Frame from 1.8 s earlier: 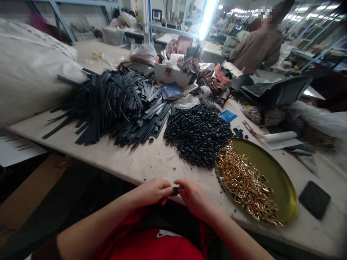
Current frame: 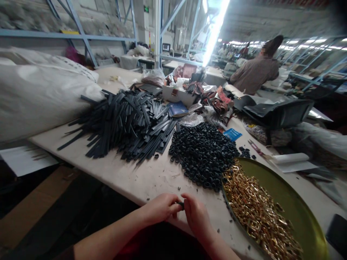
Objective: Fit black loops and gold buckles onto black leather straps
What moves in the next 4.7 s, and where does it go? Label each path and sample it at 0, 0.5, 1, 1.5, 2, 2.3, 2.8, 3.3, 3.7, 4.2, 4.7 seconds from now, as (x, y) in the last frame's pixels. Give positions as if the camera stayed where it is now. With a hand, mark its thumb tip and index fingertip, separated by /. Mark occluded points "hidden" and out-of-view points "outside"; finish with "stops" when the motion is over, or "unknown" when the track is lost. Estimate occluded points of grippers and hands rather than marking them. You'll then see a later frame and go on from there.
black leather strap: (181, 204) (182, 198) (167, 193) (167, 196) (165, 193) stops
black leather strap: hidden hidden hidden (161, 132) (181, 216) (168, 207) (160, 208) (174, 194) (178, 195) (143, 175) (147, 183)
small black loop: hidden hidden hidden hidden hidden hidden (183, 170) (184, 185) (179, 194) hidden hidden
left hand: (182, 208)/(181, 216) (182, 197)/(180, 205) (171, 136)/(169, 134) (157, 141)/(159, 140) (173, 208)/(178, 205) (177, 193)/(177, 199) (169, 191)/(170, 193) (174, 196)/(174, 205) (174, 198)/(175, 200) (149, 165)/(147, 171) (157, 174)/(155, 183)
right hand: (187, 202)/(181, 198) (186, 193)/(181, 189) (184, 188)/(182, 186) (185, 189)/(184, 192) (181, 202)/(177, 195) (172, 202)/(167, 211) (185, 176)/(185, 178) (187, 186)/(186, 180) (176, 198)/(179, 186) (164, 160)/(162, 156) (212, 168)/(210, 167)

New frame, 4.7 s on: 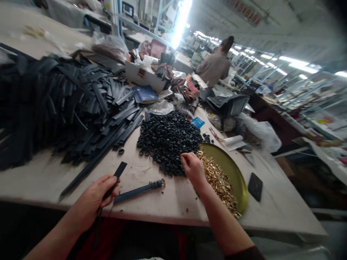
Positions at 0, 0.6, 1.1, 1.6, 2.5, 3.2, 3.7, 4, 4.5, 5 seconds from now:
black leather strap: (107, 192) (149, 204) (161, 197) (153, 196) (149, 202) (149, 210) (156, 207) (155, 214) (157, 222) (152, 209)
gold buckle: hidden (203, 163) (173, 192) (158, 188) (157, 206) (153, 204) (151, 209) (151, 221) (149, 227) (147, 207)
left hand: (121, 178)/(119, 189) (154, 207)/(148, 213) (169, 195)/(168, 202) (159, 198)/(164, 193) (156, 208)/(153, 207) (150, 213)/(153, 217) (155, 214)/(153, 217) (156, 219)/(151, 227) (152, 230)/(147, 243) (154, 210)/(152, 204)
right hand: (183, 158)/(180, 158) (206, 167)/(203, 169) (178, 194)/(178, 195) (161, 190)/(156, 182) (160, 205)/(157, 196) (158, 205)/(155, 196) (157, 210)/(157, 209) (159, 211)/(156, 214) (155, 229)/(156, 231) (159, 202)/(154, 210)

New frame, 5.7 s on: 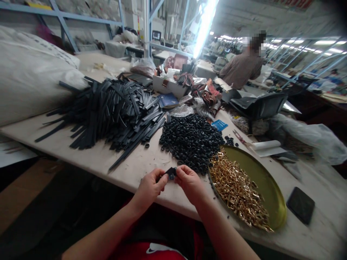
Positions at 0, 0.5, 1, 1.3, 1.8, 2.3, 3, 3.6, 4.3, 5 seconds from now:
black leather strap: (169, 174) (165, 192) (164, 193) (165, 192) (167, 203) (168, 214) (169, 217) (168, 213) (160, 182) (151, 176)
black leather strap: (131, 149) (131, 149) (131, 149) (131, 149) (131, 149) (131, 149) (131, 149) (131, 149) (131, 149) (133, 140)
small black loop: (175, 172) (168, 190) (168, 193) hidden hidden hidden hidden hidden hidden hidden
left hand: (168, 175)/(168, 180) (168, 192)/(170, 186) (166, 192)/(164, 184) (167, 193)/(164, 194) (169, 205)/(169, 205) (170, 216)/(172, 215) (169, 220)/(177, 211) (167, 214)/(162, 230) (161, 186)/(156, 197) (130, 149)/(129, 149)
right hand: (176, 169)/(177, 173) (170, 188)/(171, 186) (168, 188)/(164, 190) (170, 189)/(170, 193) (169, 197)/(172, 192) (172, 210)/(172, 212) (171, 218)/(171, 219) (172, 215)/(169, 213) (164, 183)/(162, 183) (166, 168)/(165, 171)

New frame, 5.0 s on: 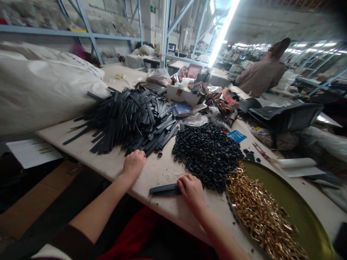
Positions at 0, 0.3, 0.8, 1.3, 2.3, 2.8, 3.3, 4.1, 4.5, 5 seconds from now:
black leather strap: (164, 188) (167, 189) (174, 187) stops
black leather strap: (147, 148) (151, 159) (163, 229) (158, 205) (184, 254) (167, 218) (180, 201) (187, 224) (189, 215) (191, 200)
small black loop: hidden hidden hidden (188, 169) (181, 197) (175, 221) (187, 196) (182, 227) hidden hidden
left hand: (144, 157)/(143, 157) (149, 168)/(149, 169) (177, 205)/(172, 213) (167, 184)/(166, 190) outside (170, 197)/(173, 197) (177, 203)/(175, 215) (182, 235)/(185, 213) (189, 216)/(189, 216) (193, 204)/(186, 211)
right hand: (179, 181)/(178, 184) (184, 185)/(183, 179) (189, 185)/(187, 183) (191, 171)/(192, 173) (191, 234)/(184, 229) (174, 224)/(174, 219) (188, 195)/(186, 195) (188, 219)/(189, 209) (231, 210)/(228, 202) (242, 192)/(241, 195)

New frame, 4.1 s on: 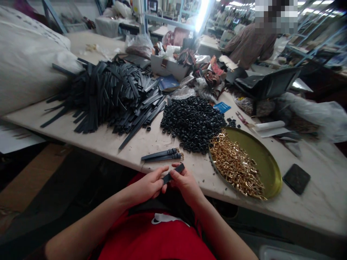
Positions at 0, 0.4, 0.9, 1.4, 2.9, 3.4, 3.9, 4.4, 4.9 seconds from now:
black leather strap: (171, 175) (172, 168) (175, 160) (172, 165) (173, 164) (172, 176) (173, 176) (169, 154) (167, 151)
gold buckle: hidden hidden (218, 150) (217, 151) (169, 164) (167, 173) (167, 176) (165, 173) (162, 171)
small black loop: hidden hidden hidden hidden hidden hidden hidden (179, 142) (173, 149)
left hand: (166, 181)/(170, 169) (172, 167)/(173, 170) (177, 161)/(172, 168) (173, 167)/(171, 174) (170, 168)/(169, 171) (170, 175)/(167, 183) (172, 177)/(164, 184) (169, 156)/(166, 161) (167, 153)/(167, 158)
right hand: (171, 170)/(173, 166) (207, 161)/(206, 157) (218, 149)/(218, 153) (217, 151)/(217, 154) (172, 165)/(173, 167) (173, 176)/(171, 177) (169, 176)/(170, 177) (182, 144)/(180, 145) (175, 147)/(177, 152)

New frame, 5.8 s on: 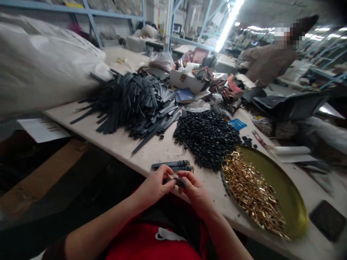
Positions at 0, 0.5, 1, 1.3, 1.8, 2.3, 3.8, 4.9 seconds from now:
black leather strap: (176, 181) (180, 177) (182, 188) (182, 198) (179, 193) (162, 159) (180, 157) (180, 157)
black leather strap: (151, 135) (151, 135) (151, 135) (151, 135) (151, 135) (154, 127) (168, 179) (175, 159)
left hand: (176, 181)/(174, 176) (182, 178)/(180, 179) (181, 192)/(184, 189) (182, 203)/(184, 198) (181, 196)/(177, 206) (155, 137)/(153, 136) (176, 161)/(174, 164) (174, 159)/(173, 167)
right hand: (184, 178)/(178, 178) (185, 173)/(185, 179) (183, 187)/(184, 187) (184, 196)/(183, 198) (183, 193)/(181, 194) (177, 154)/(175, 157) (187, 156)/(186, 159) (189, 150)/(190, 154)

